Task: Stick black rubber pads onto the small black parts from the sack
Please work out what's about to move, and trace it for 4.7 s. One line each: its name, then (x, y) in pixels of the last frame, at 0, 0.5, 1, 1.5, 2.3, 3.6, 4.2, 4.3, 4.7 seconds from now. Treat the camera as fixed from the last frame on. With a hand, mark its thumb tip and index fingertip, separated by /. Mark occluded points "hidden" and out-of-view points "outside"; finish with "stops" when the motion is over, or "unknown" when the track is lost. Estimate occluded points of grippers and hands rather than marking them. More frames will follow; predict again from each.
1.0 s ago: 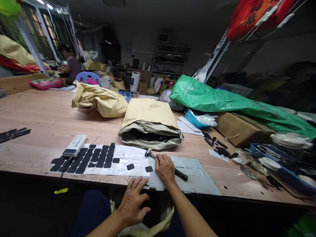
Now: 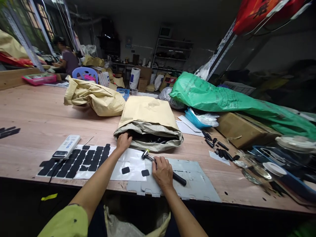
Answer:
small hammer with black handle: (164, 168) (163, 168) (161, 171) (156, 180) (162, 167) stops
left hand: (131, 137)/(130, 136) (133, 168)/(134, 163) (135, 168)/(134, 164) (136, 169)/(134, 165) (135, 167)/(134, 165) (137, 151)/(137, 155) unknown
right hand: (155, 162)/(154, 158) (154, 162)/(154, 159) (153, 162)/(150, 157) (147, 171)/(144, 165) (154, 159)/(152, 155) stops

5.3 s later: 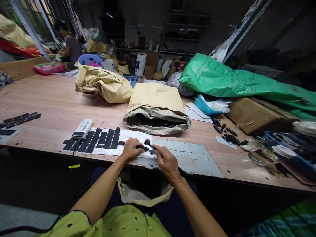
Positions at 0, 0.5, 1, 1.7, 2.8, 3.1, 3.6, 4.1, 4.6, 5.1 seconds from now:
small hammer with black handle: (165, 158) (167, 161) (170, 147) (168, 146) (169, 146) (169, 146) (169, 147) (168, 151) (161, 160) (169, 157)
small oblong black part: (142, 147) (143, 147) (142, 149) (149, 178) hidden hidden hidden hidden hidden hidden
left hand: (143, 150)/(144, 147) (143, 150)/(144, 147) (142, 151)/(143, 148) (149, 180)/(150, 176) unknown
right hand: (156, 151)/(153, 145) (158, 154)/(154, 149) (161, 141)/(158, 138) (160, 141)/(159, 138) (160, 142)/(159, 139) (160, 142)/(159, 139) (160, 142)/(159, 139) (160, 144)/(158, 140) (154, 152)/(150, 148) (159, 149)/(156, 144)

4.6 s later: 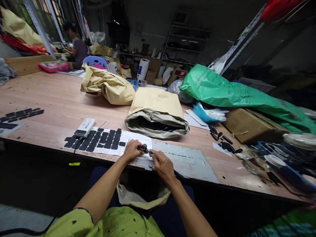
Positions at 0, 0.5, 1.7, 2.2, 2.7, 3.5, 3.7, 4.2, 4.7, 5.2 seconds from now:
small hammer with black handle: (161, 163) (168, 160) (169, 150) (168, 151) (168, 150) (169, 151) (168, 151) (163, 165) (164, 163) (170, 153)
small oblong black part: (142, 149) (143, 150) (148, 184) hidden hidden hidden hidden hidden hidden hidden
left hand: (143, 152)/(143, 149) (143, 152)/(143, 149) (148, 187)/(149, 181) (145, 125)/(144, 124) (143, 124)/(142, 123) (143, 152)/(142, 149) stops
right hand: (154, 154)/(150, 150) (159, 151)/(156, 147) (160, 144)/(160, 141) (160, 145)/(160, 142) (160, 145)/(160, 142) (160, 145)/(160, 142) (161, 145)/(159, 143) (155, 156)/(151, 150) (157, 156)/(153, 150) (161, 146)/(158, 143)

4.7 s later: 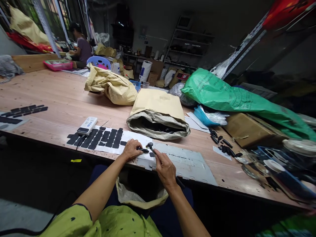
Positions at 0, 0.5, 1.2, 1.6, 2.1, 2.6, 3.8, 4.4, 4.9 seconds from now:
small hammer with black handle: (164, 164) (170, 154) (168, 153) (168, 153) (168, 153) (168, 153) (164, 162) (165, 163) (168, 150)
small oblong black part: (142, 150) (143, 151) (149, 170) hidden hidden hidden hidden hidden hidden
left hand: (142, 152)/(142, 150) (142, 153)/(142, 149) (150, 173)/(151, 171) (146, 191)/(145, 186) unknown
right hand: (157, 156)/(154, 150) (161, 147)/(159, 144) (160, 147)/(159, 144) (160, 147)/(159, 144) (160, 147)/(159, 145) (161, 147)/(160, 144) (156, 154)/(153, 149) (157, 155)/(155, 150) (160, 144)/(159, 141)

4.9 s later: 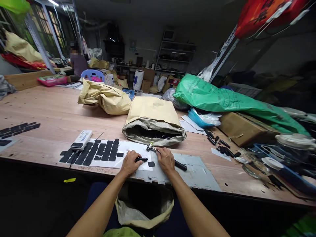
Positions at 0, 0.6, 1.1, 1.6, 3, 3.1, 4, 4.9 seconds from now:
small hammer with black handle: (167, 157) (167, 157) (167, 157) (167, 157) (162, 167) (160, 168) (170, 160) (169, 158)
left hand: (141, 161)/(142, 158) (147, 201)/(149, 197) (150, 158)/(150, 154) (146, 131)/(144, 131) (140, 162)/(140, 151) (139, 162)/(139, 150) (140, 161)/(142, 158) (149, 203)/(153, 199)
right hand: (158, 152)/(156, 149) (158, 152)/(157, 149) (158, 152)/(157, 150) (158, 152)/(157, 150) (151, 159)/(149, 155) (149, 160)/(147, 155) (161, 152)/(158, 149) (160, 152)/(159, 150)

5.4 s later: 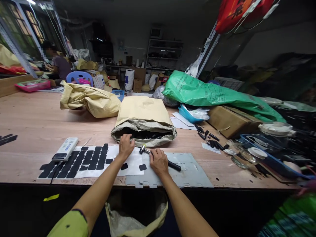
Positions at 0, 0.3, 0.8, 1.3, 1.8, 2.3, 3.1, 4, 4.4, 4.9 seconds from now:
small hammer with black handle: (160, 159) (160, 158) (160, 158) (160, 163) (151, 172) (156, 173) (158, 158) stops
small oblong black part: hidden hidden (131, 160) (132, 162) (130, 162) (131, 163) (134, 167) hidden hidden hidden
right hand: (151, 154)/(151, 152) (151, 154)/(151, 152) (151, 154)/(151, 152) (151, 155)/(149, 152) (140, 165)/(137, 161) (145, 164)/(143, 161) (148, 155)/(147, 153) stops

